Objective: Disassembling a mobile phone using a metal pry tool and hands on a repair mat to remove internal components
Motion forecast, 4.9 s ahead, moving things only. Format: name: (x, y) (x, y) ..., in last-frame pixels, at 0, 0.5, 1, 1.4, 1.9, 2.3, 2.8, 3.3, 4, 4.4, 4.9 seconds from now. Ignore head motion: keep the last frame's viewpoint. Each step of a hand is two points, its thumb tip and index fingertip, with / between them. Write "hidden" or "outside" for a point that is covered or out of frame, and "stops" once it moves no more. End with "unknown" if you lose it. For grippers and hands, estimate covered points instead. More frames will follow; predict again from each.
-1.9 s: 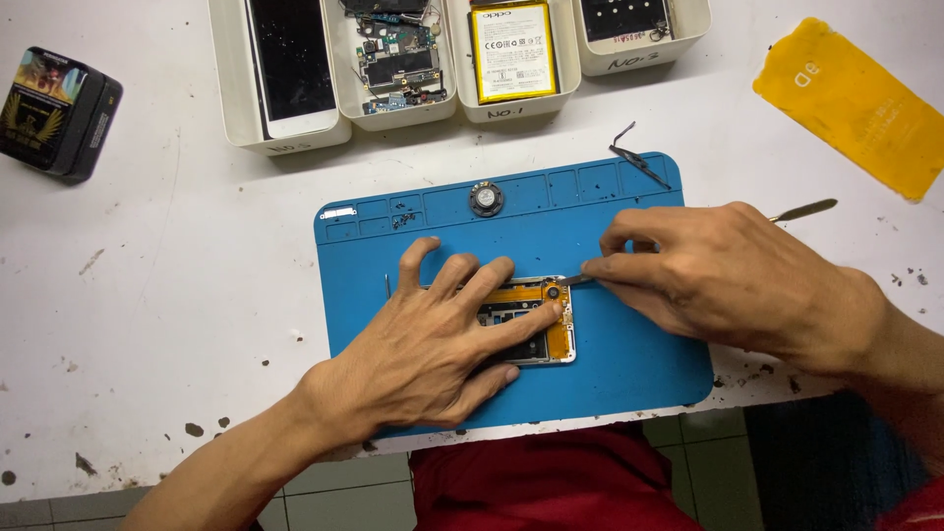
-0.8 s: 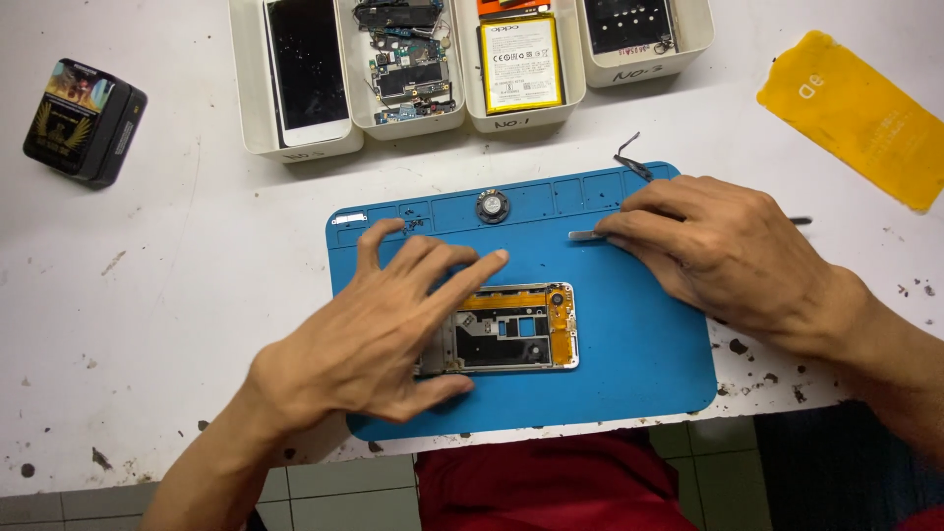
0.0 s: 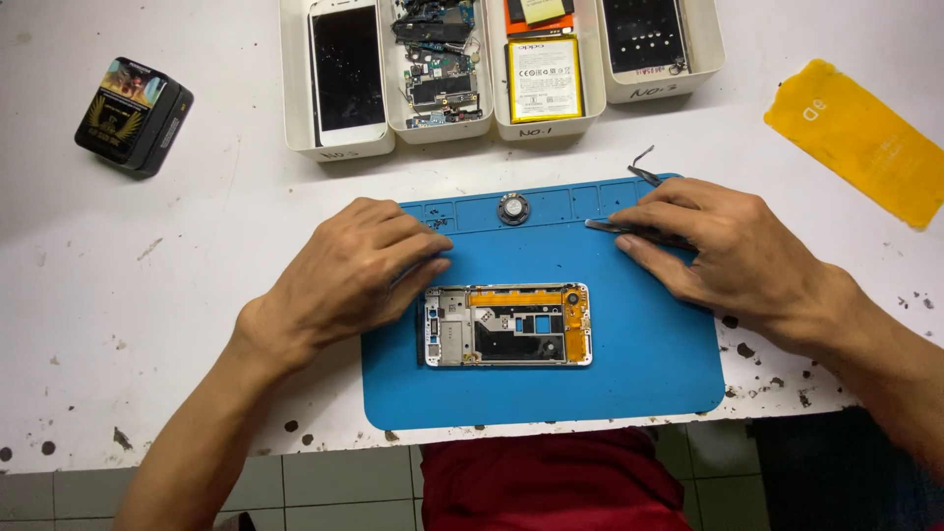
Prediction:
left hand: (448, 265)/(447, 250) (446, 342)/(463, 264) (454, 380)/(455, 282) stops
right hand: (622, 249)/(609, 216) (592, 358)/(561, 275) (583, 373)/(561, 292) (587, 376)/(568, 298) (593, 319)/(575, 299) (604, 344)/(578, 318) (624, 399)/(580, 357) (624, 416)/(579, 391) (626, 364)/(606, 316) (634, 350)/(630, 289) (634, 334)/(654, 276)

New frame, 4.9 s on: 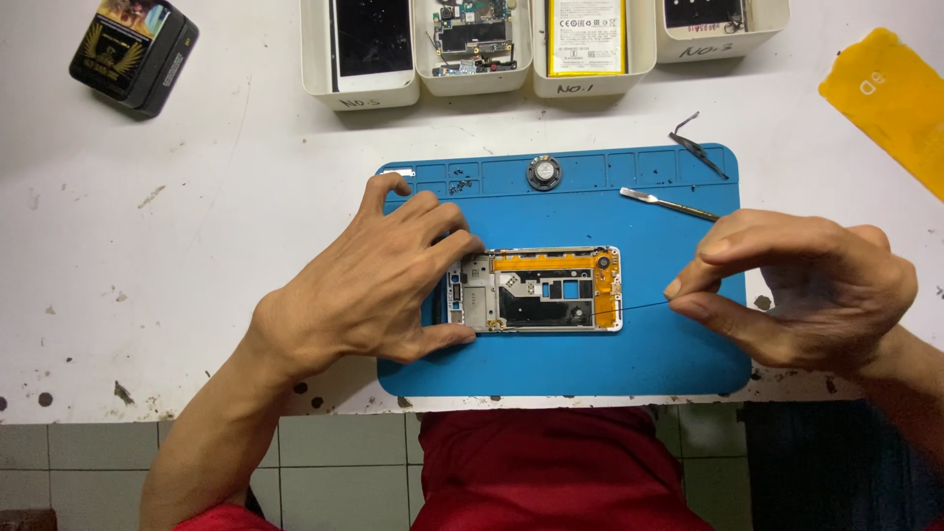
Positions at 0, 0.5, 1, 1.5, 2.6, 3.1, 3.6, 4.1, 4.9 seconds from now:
left hand: (475, 344)/(476, 250) (484, 358)/(477, 325) (488, 327)/(480, 330) (493, 314)/(474, 320) (486, 317)/(476, 308) (472, 322)/(468, 322) (476, 335)/(436, 343) (475, 330)/(447, 351) (480, 327)/(448, 351)
right hand: (674, 309)/(706, 248) (588, 375)/(587, 325) (542, 324)/(553, 325) (537, 338)/(539, 325) (564, 342)/(567, 326) (551, 335)/(561, 323) (524, 352)/(510, 318) (501, 334)/(495, 322) (497, 334)/(493, 321)

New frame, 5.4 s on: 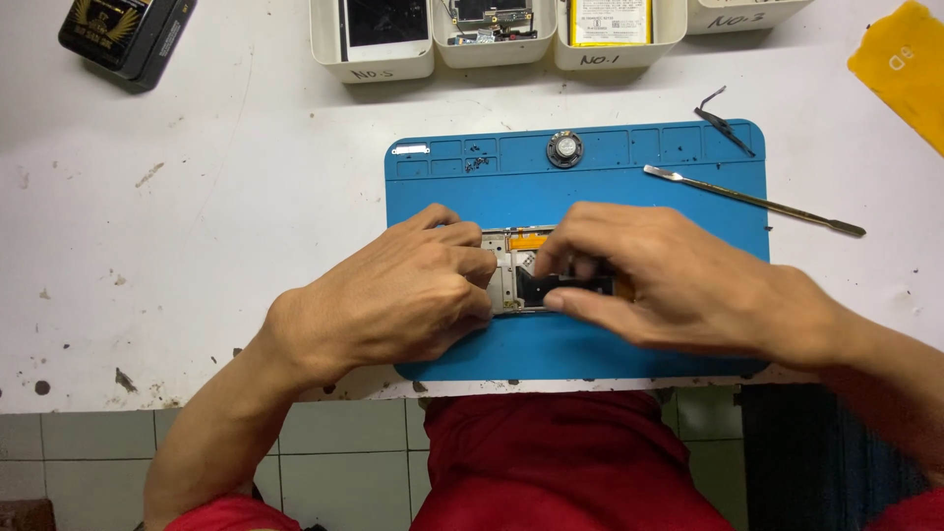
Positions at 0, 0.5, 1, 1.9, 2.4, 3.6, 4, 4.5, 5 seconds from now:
phone midframe with orange flex cable: (547, 271) (553, 266) (556, 266) (559, 255) (572, 260) (580, 268) (579, 269) (584, 267) (586, 267)
left hand: (492, 309)/(451, 330) (496, 306)/(467, 313) (498, 310)/(510, 280) (499, 285)/(533, 265) (535, 267)/(533, 259) (506, 306)/(542, 291) (505, 311)/(515, 298) (500, 316)/(520, 311) (511, 313)/(533, 303)
right hand: (552, 311)/(547, 276) (601, 312)/(580, 299) (586, 317)/(575, 288) (607, 280)/(610, 254) (613, 271)/(616, 246) (633, 303)/(636, 281) (617, 320)/(615, 302) (694, 278)/(691, 242) (696, 316)/(688, 296)

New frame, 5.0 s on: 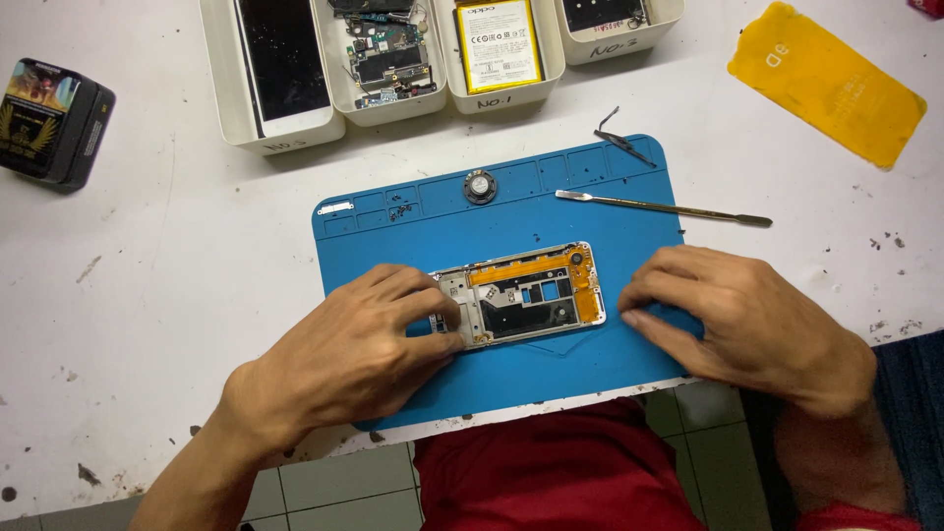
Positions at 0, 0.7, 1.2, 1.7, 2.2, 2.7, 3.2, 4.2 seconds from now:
metal pry tool: (664, 208) (664, 208) (664, 208) (664, 208) (664, 208) (689, 205) (754, 267) (737, 260)
left hand: (450, 354)/(471, 340) (492, 356)/(493, 290) (493, 351)/(495, 292) (483, 349)/(488, 294) stops
right hand: (629, 327)/(620, 309) (588, 281)/(571, 248) (583, 274)/(566, 244) (593, 255)/(572, 246) (608, 278)/(564, 246) (649, 212)/(653, 195) (689, 287)/(694, 285) (677, 287)/(690, 291)

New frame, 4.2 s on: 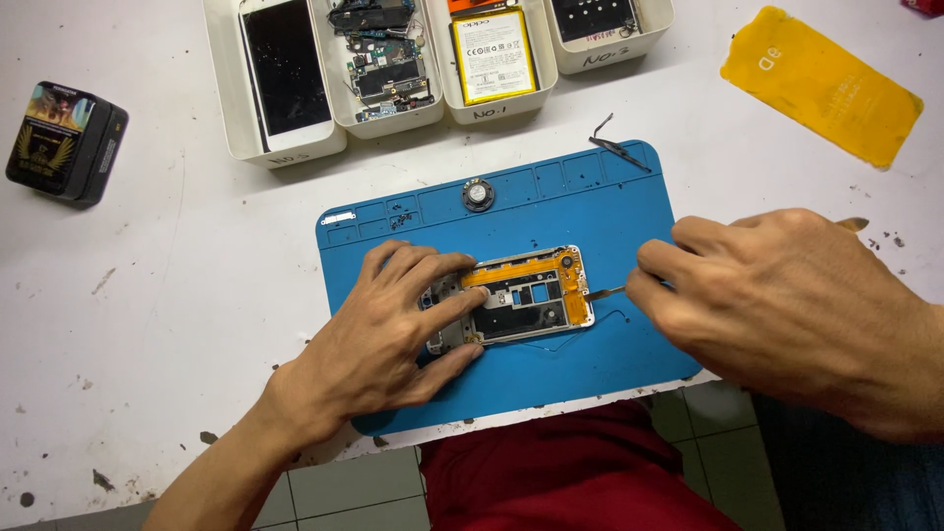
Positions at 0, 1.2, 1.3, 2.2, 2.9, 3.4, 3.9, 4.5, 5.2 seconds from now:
phone midframe with orange flex cable: (506, 298) (505, 297) (506, 297) (503, 297) (502, 301) (521, 312) (522, 315) (523, 311) (541, 326)
metal pry tool: (726, 261) (737, 284) (736, 283) (684, 236) hidden hidden (687, 239) stops
left hand: (483, 347)/(486, 294) (481, 350)/(483, 293) (480, 351)/(484, 292) (478, 357)/(474, 278) (436, 369)/(450, 281) (465, 391)/(469, 364) (490, 412)/(501, 392) (442, 293)/(434, 298) (433, 291)/(427, 289)
right hand: (668, 289)/(681, 293) (677, 298)/(670, 291) (677, 293)/(680, 298) (659, 246)/(659, 218) (583, 332)/(539, 239) (591, 264)/(557, 260) (572, 265)/(549, 243) (562, 404)/(551, 369) (600, 430)/(600, 404)

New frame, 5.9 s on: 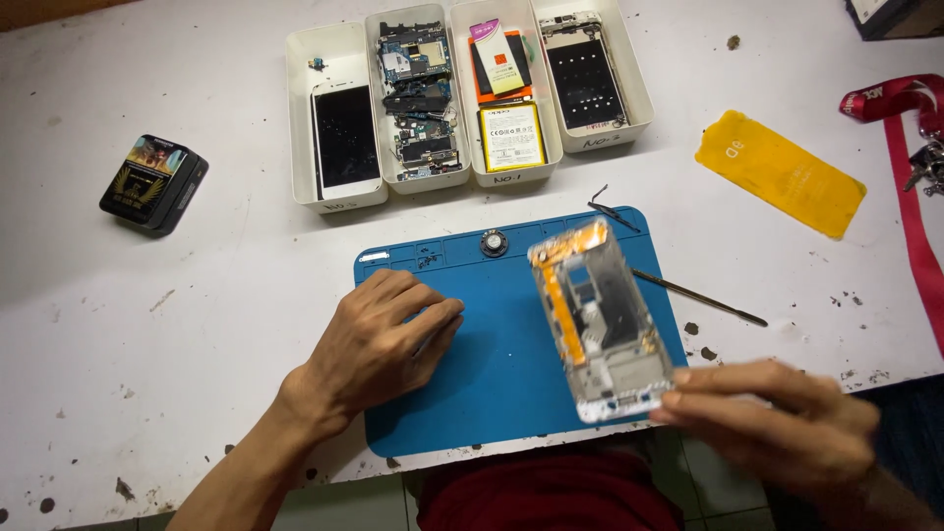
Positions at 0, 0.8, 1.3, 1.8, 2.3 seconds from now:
phone midframe with orange flex cable: (600, 320) (600, 68) (588, 66) stops
left hand: (457, 315)/(456, 311) (445, 301)/(442, 304) (438, 296)/(434, 293) (437, 295)/(432, 291) (428, 289)/(426, 281)
right hand: (669, 434)/(662, 393) (624, 107)/(641, 90) (620, 118)/(625, 104) (624, 117)/(626, 110) (636, 113)/(625, 118)

